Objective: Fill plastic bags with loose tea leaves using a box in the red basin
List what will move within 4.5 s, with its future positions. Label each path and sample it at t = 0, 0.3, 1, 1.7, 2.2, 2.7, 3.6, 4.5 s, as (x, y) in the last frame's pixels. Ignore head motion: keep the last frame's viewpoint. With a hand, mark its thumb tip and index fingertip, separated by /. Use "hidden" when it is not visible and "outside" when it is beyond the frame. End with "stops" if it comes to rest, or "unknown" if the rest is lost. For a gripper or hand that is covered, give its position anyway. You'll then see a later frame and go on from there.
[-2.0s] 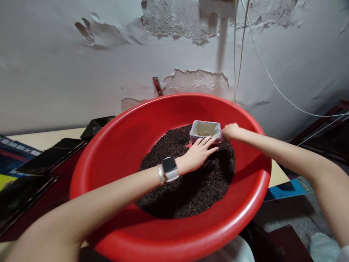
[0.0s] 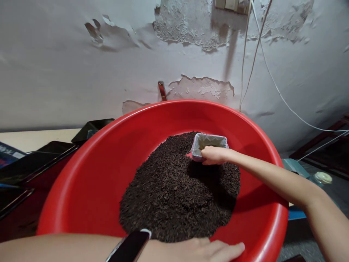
plastic-lined pink tea bag box: (209, 146) (217, 152) (210, 163) (212, 150) (212, 153) (211, 157) stops
right hand: (203, 165)/(205, 161) (204, 178)/(201, 176) (183, 208)/(179, 189) (191, 163)/(193, 160) (185, 185)/(185, 177) (197, 208)/(184, 194) (193, 194)/(192, 192) (193, 210)/(184, 210)

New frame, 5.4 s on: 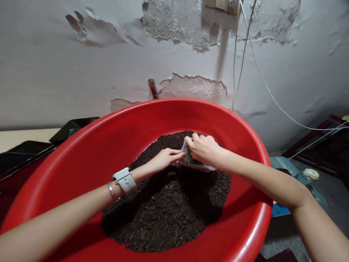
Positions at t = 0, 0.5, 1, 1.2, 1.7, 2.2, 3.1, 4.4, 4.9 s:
left hand: (187, 154)/(186, 161) (177, 160)/(170, 155) (174, 156)/(170, 158) (179, 142)/(177, 146) (194, 179)/(194, 176) (184, 155)/(179, 156) (171, 191)/(188, 186) (158, 216)/(188, 181) (167, 199)/(186, 181)
right hand: (192, 149)/(190, 144) (200, 141)/(200, 139) (195, 144)/(197, 141) (193, 146)/(195, 142) (193, 153)/(192, 148) (199, 146)/(198, 143) stops

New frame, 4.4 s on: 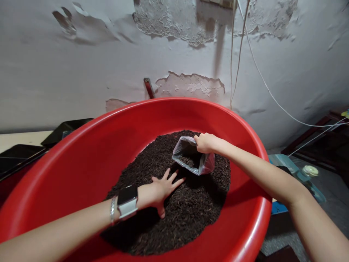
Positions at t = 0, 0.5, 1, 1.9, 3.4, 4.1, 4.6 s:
left hand: (156, 218)/(187, 181) (165, 200)/(184, 182) (189, 174)/(191, 166) (178, 220)/(201, 187) (195, 223)/(210, 199) (186, 217)/(195, 205) (184, 151)/(184, 140)

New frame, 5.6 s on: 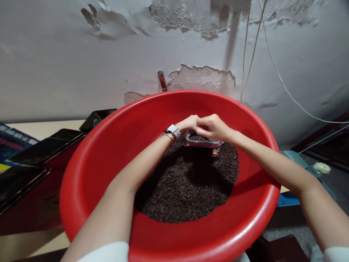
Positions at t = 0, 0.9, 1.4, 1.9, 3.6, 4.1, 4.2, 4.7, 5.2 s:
plastic-lined pink tea bag box: hidden (205, 136) (202, 137) (204, 135) (203, 135) (204, 135) (204, 135) (204, 135) (205, 128)
right hand: (194, 131)/(197, 134) (188, 181)/(191, 174) (197, 133)/(199, 128) (189, 205)/(176, 184) unknown

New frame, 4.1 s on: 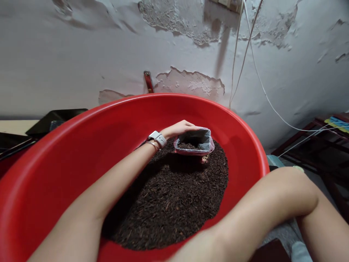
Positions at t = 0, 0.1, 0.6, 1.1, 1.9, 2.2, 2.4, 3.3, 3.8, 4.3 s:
plastic-lined pink tea bag box: (194, 142) (194, 142) (194, 142) (194, 134) (202, 142) (199, 146) (207, 137) (202, 142) (204, 139) (204, 138)

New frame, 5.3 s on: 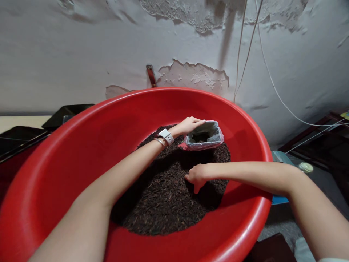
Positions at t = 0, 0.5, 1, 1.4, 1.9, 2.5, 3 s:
left hand: (206, 122)/(203, 129) (206, 122)/(204, 129) (206, 123)/(204, 129) (206, 122)/(205, 127) (206, 122)/(204, 128) (206, 123)/(203, 130) (190, 125)/(197, 125)
right hand: (196, 196)/(192, 182) (190, 159)/(186, 148) (179, 154)/(179, 150) (187, 203)/(174, 181) (182, 206)/(174, 185) (165, 203)/(175, 185) (174, 200)/(178, 191)

